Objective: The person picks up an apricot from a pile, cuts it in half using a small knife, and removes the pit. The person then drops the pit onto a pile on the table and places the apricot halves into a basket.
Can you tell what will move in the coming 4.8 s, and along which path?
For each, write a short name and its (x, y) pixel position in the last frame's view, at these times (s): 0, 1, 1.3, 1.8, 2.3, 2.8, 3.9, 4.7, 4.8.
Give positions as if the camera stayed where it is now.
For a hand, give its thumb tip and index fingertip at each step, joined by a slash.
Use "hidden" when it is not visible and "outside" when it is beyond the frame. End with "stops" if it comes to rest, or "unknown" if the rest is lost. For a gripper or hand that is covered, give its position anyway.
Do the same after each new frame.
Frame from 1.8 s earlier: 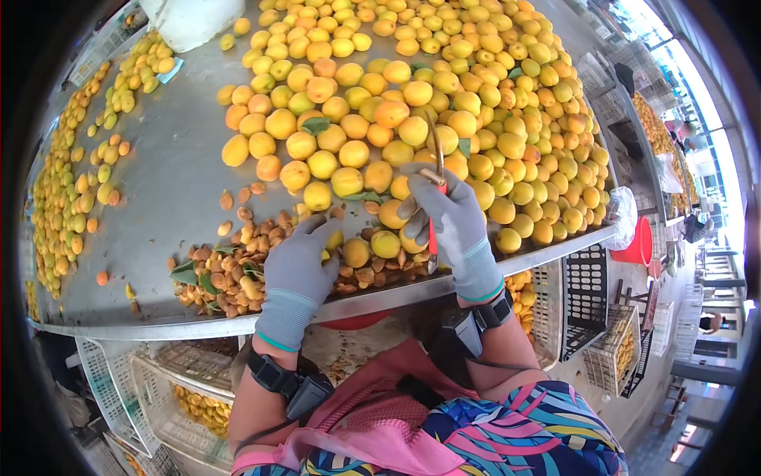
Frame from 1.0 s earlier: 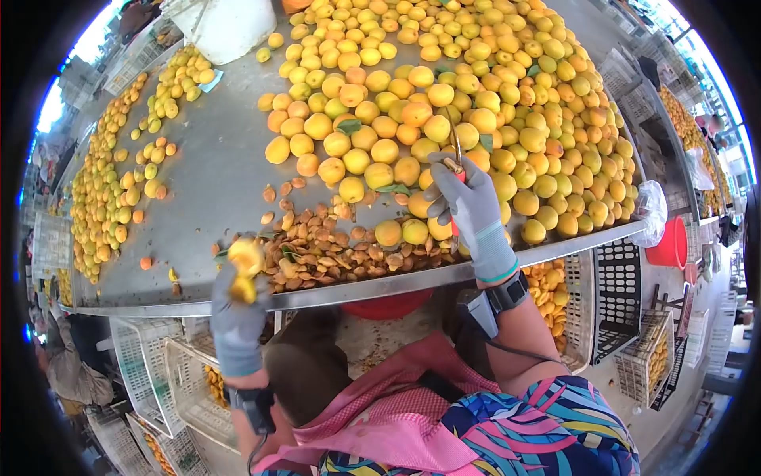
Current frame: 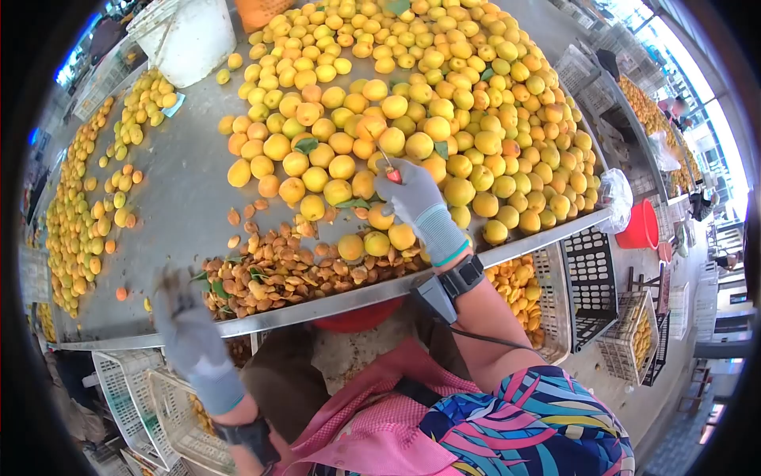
small red-handled knife: (391, 173) (351, 212) (358, 201) (350, 204) (320, 238) (314, 249) (323, 249) stops
orange-yellow apricot: (380, 217) (344, 224) (339, 217) (307, 220) (292, 225) (288, 236) (299, 235) stops
left hand: (158, 301)/(161, 273) (272, 211)/(287, 198) (272, 214)/(287, 200) (289, 218)/(308, 204) (261, 222)/(303, 205) (275, 238)/(294, 221) (296, 242)/(296, 216) stops
right hand: (377, 181)/(378, 169) (343, 231)/(343, 197) (340, 214)/(345, 188) (333, 202)/(329, 188) (316, 260)/(315, 200) (315, 272)/(309, 204) (318, 269)/(319, 202) stops

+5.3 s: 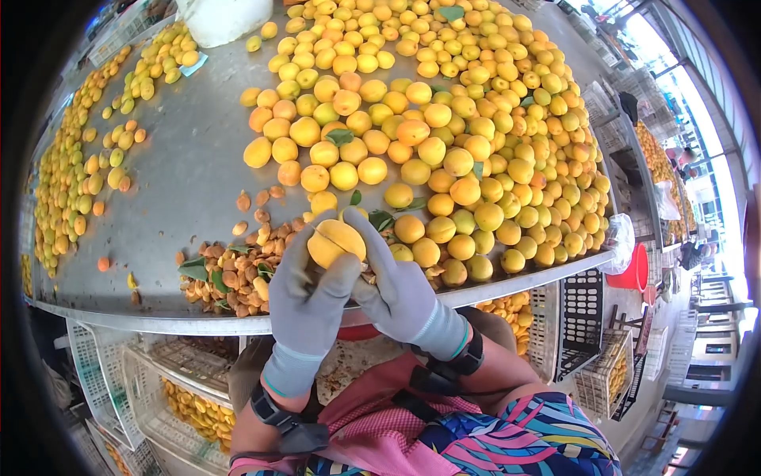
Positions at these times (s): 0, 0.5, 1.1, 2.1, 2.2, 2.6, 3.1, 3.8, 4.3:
small red-handled knife: (365, 269) (367, 267) (366, 280) (377, 278) (378, 279) (373, 272) (363, 275) (362, 286) (347, 286)
orange-yellow apricot: (337, 245) (336, 246) (329, 257) (339, 260) (338, 259) (342, 255) (331, 252) (323, 258) (335, 272)
left hand: (346, 258)/(324, 220) (347, 260)/(324, 222) (353, 265)/(330, 236) (352, 277)/(337, 229) (352, 279)/(337, 230) (355, 272)/(344, 227) (341, 268)/(325, 223) (349, 268)/(330, 235) (366, 286)/(350, 252)
right hand: (345, 282)/(364, 205) (351, 283)/(363, 208) (351, 293)/(349, 217) (368, 298)/(360, 221) (369, 299)/(360, 221) (359, 291)/(359, 217) (349, 292)/(354, 217) (343, 302)/(345, 222) (340, 308)/(325, 235)

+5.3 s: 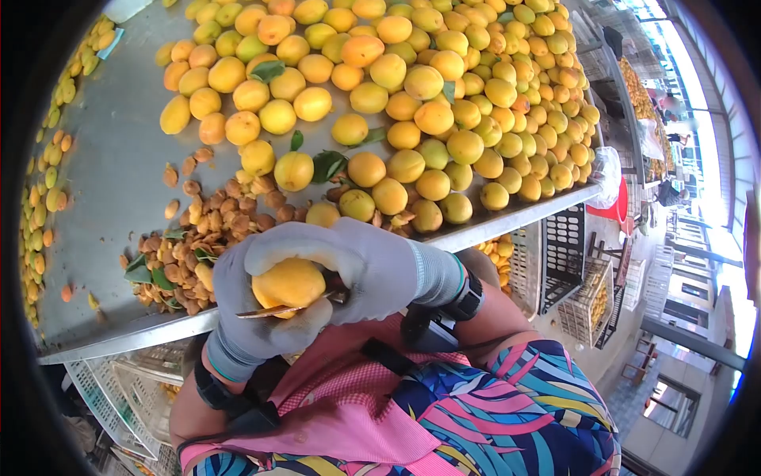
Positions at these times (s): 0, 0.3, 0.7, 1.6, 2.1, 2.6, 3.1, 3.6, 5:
small red-handled knife: (312, 305) (323, 271) (310, 230) (308, 227) (309, 244) (303, 264) (329, 228) (389, 222) (493, 179)
orange-yellow apricot: (289, 286) (284, 255) (260, 207) (268, 211) (284, 236) (281, 260) (241, 231) (261, 204) (311, 231)
left hand: (319, 303)/(302, 248) (316, 284)/(303, 218) (278, 231)/(261, 170) (301, 236)/(270, 180) (324, 243)/(304, 207) (303, 269)/(321, 245) (266, 250)/(269, 206) (280, 212)/(268, 157) (343, 242)/(328, 194)
right hand: (317, 312)/(256, 255) (299, 304)/(252, 225) (301, 257)/(296, 156) (301, 256)/(291, 160) (302, 284)/(257, 193) (300, 299)/(248, 225) (289, 255)/(274, 185) (351, 228)/(340, 158) (428, 140)/(392, 117)

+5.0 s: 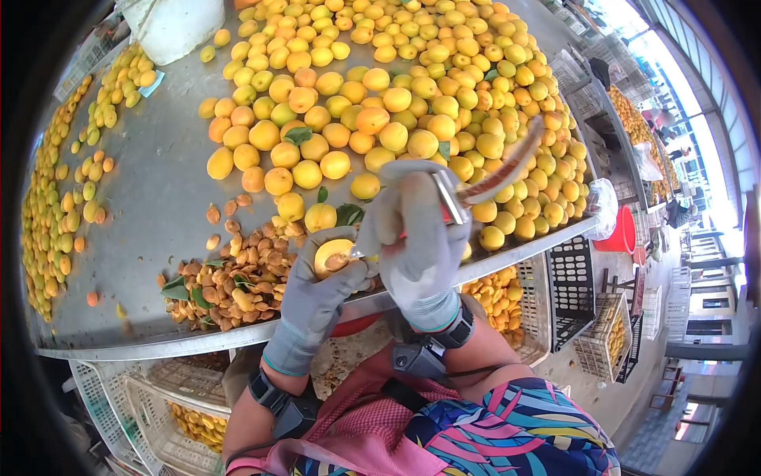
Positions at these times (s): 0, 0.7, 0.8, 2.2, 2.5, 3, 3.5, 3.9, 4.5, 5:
small red-handled knife: (452, 202) (463, 215) (458, 218) (396, 193) (350, 244) (444, 175) (341, 215) (337, 222) (349, 220) (381, 246)
orange-yellow apricot: (335, 258) (341, 255) (340, 255) (341, 277) (343, 272) (346, 263) (307, 226) (311, 234) (239, 241) (352, 263)
left hand: (359, 266)/(349, 232) (370, 263)/(357, 232) (370, 264)/(358, 233) (376, 297)/(373, 261) (369, 307)/(373, 271) (375, 292)/(370, 237) (317, 239)/(301, 191) (289, 238)/(305, 218) (220, 236)/(225, 212) (309, 255)/(331, 221)
right hand: (407, 181)/(387, 170) (419, 214)/(413, 184) (407, 229)/(398, 195) (356, 209)/(351, 217) (303, 288)/(310, 269) (429, 177)/(393, 172) (313, 223)/(316, 206) (318, 239)/(324, 226) (333, 236)/(322, 233) (358, 272)/(350, 256)

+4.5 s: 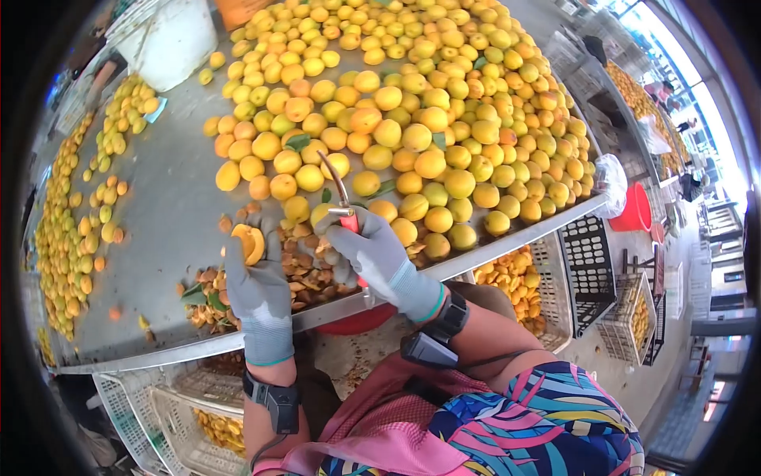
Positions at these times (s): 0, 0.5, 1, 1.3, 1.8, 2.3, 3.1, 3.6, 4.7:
small red-handled knife: (347, 214) (374, 233) (521, 242) (433, 216) (441, 210) (362, 212) (334, 246) (346, 247) (358, 246)
orange-yellow apricot: (249, 244) (348, 251) hidden hidden hidden hidden hidden hidden hidden
yellow apricot: (439, 219) (439, 219) (439, 219) (436, 219) (431, 218) (323, 227) (301, 231) (308, 231) (323, 240)
left hand: (230, 240)/(234, 219) (307, 247)/(327, 216) (288, 230)/(314, 206) (284, 230)/(307, 207) (304, 227)/(326, 207) (317, 242)/(320, 204) (273, 237)/(311, 208) (283, 237)/(320, 211) (332, 257)/(319, 214)
right hand: (332, 231)/(323, 229) (352, 258)/(347, 246) (507, 256)/(510, 239) (431, 234)/(439, 208) (432, 226)/(443, 197) (341, 231)/(338, 205) (339, 272)/(336, 222) (346, 270)/(337, 225) (354, 270)/(345, 209)

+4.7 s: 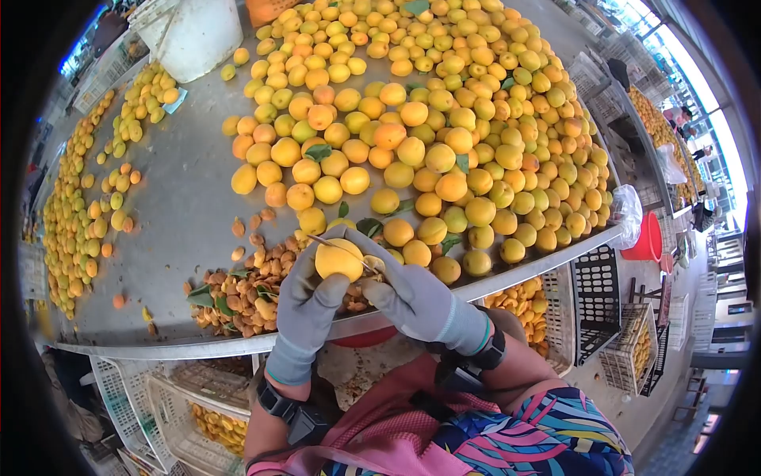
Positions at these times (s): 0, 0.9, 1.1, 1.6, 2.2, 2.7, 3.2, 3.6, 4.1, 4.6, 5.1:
small red-handled knife: (375, 270) (373, 278) (377, 282) (369, 279) (408, 256) (384, 266) (371, 277) (354, 266) (356, 263) (370, 270) (369, 279)
yellow apricot: (339, 261) (332, 271) (331, 278) (327, 269) (324, 267) (357, 281) (344, 290) (333, 293) (327, 269) (335, 261) (332, 270)
left hand: (348, 282)/(337, 233) (344, 290)/(333, 237) (336, 296)/(322, 238) (330, 289)/(323, 234) (331, 287)/(316, 239) (365, 305)/(350, 255) (365, 312)/(335, 263) (355, 308)/(334, 265) (328, 281)/(328, 248) (318, 272)/(335, 232) (328, 283)/(331, 241)
right hand: (369, 294)/(364, 231) (363, 298)/(349, 239) (369, 300)/(355, 240) (362, 300)/(350, 238) (384, 280)/(371, 229) (389, 275)/(368, 238) (359, 293)/(351, 245) (351, 282)/(343, 245) (371, 258)/(334, 263) (366, 291)/(359, 233) (366, 300)/(359, 239)

